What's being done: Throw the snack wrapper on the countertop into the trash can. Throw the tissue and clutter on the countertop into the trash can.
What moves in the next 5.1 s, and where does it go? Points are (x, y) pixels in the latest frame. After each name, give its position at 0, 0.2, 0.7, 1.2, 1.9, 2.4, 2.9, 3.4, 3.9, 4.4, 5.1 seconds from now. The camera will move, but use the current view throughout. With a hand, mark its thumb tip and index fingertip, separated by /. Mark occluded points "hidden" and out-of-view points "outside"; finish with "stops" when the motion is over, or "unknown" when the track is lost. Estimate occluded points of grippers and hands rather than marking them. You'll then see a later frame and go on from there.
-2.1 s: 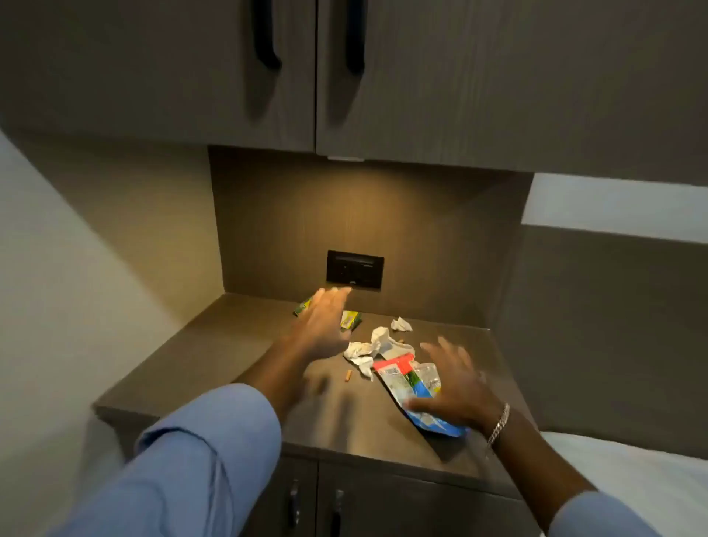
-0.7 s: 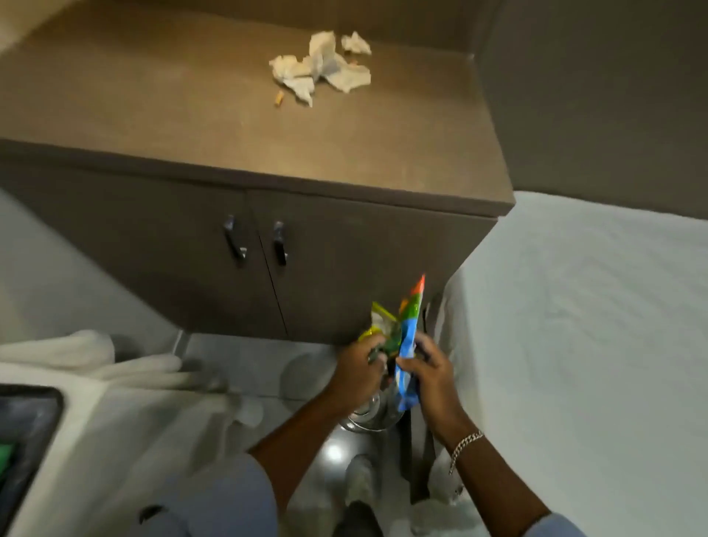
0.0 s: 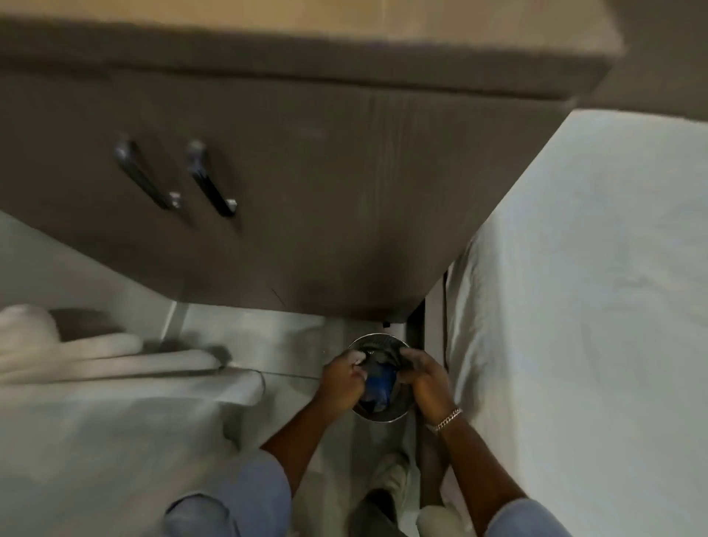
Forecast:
large crumpled white tissue: outside outside outside outside (412, 175) (382, 375) (378, 367) stops
torn white tissue scrap: outside outside outside outside outside outside outside outside outside (346, 32) (368, 388)
small orange crumb: outside outside outside outside outside outside outside outside outside (380, 22) hidden
left hand: (361, 376)/(364, 363) (373, 316)/(385, 296) outside outside (463, 125)/(477, 85) (391, 384)/(388, 364) (380, 242)/(410, 217) outside outside (324, 34)/outside (359, 387)/(364, 373)
right hand: (404, 377)/(397, 357) (422, 338)/(412, 297) outside outside (451, 116)/(448, 66) (398, 379)/(399, 356) (446, 241)/(434, 221) outside outside (397, 11)/outside (439, 401)/(430, 395)

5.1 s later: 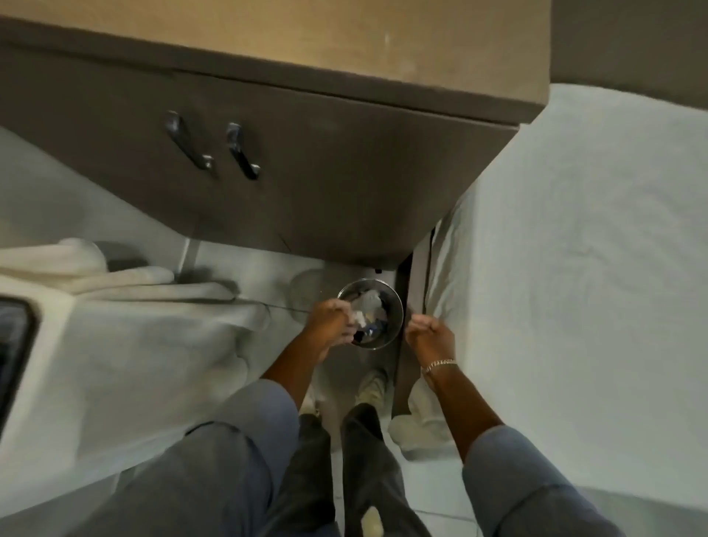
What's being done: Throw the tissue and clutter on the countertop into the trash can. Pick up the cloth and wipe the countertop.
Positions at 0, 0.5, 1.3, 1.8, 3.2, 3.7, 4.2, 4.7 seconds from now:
blue and red snack wrapper: (373, 331) (373, 331) (373, 331) (373, 331) (251, 265) (143, 258) (115, 241) (170, 256)
large crumpled white tissue: (371, 306) (371, 306) (371, 306) hidden (289, 243) (186, 220) (152, 204) (195, 217)
perforated metal trash can: (370, 313) (370, 313) (370, 313) (362, 314) (274, 224) (124, 199) (83, 170) (129, 189)
green cloth: outside outside outside (346, 319) outside outside outside outside
left hand: (351, 318)/(356, 308) outside outside (321, 313)/(320, 317) (176, 237)/(185, 228) (25, 248)/(30, 240) outside (60, 218)/(61, 224)
right hand: (410, 331)/(404, 327) outside outside (373, 334)/(369, 305) (246, 124)/(204, 78) outside outside outside

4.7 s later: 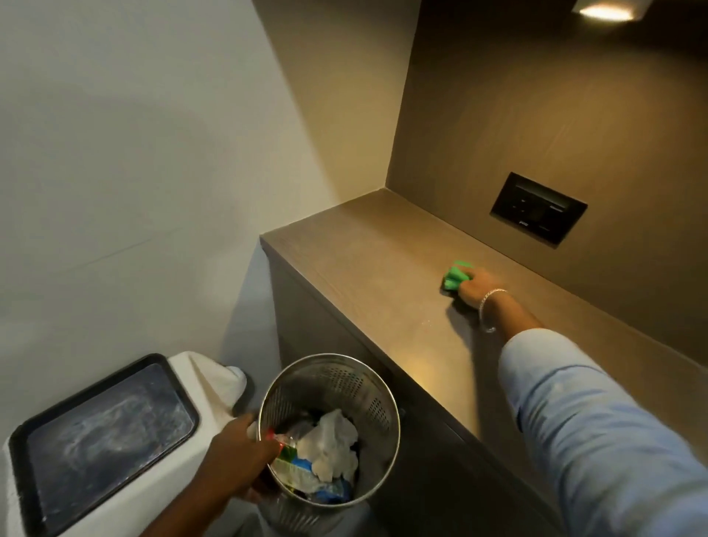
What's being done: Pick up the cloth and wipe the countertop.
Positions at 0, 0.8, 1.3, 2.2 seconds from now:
blue and red snack wrapper: (301, 471) outside outside hidden
large crumpled white tissue: (331, 444) outside outside hidden
perforated metal trash can: (329, 434) outside outside outside
green cloth: (457, 278) outside outside (115, 453)
left hand: (287, 431)/(281, 429) outside outside (92, 462)/(88, 437)
right hand: (458, 285)/(454, 280) outside outside (137, 482)/(118, 449)

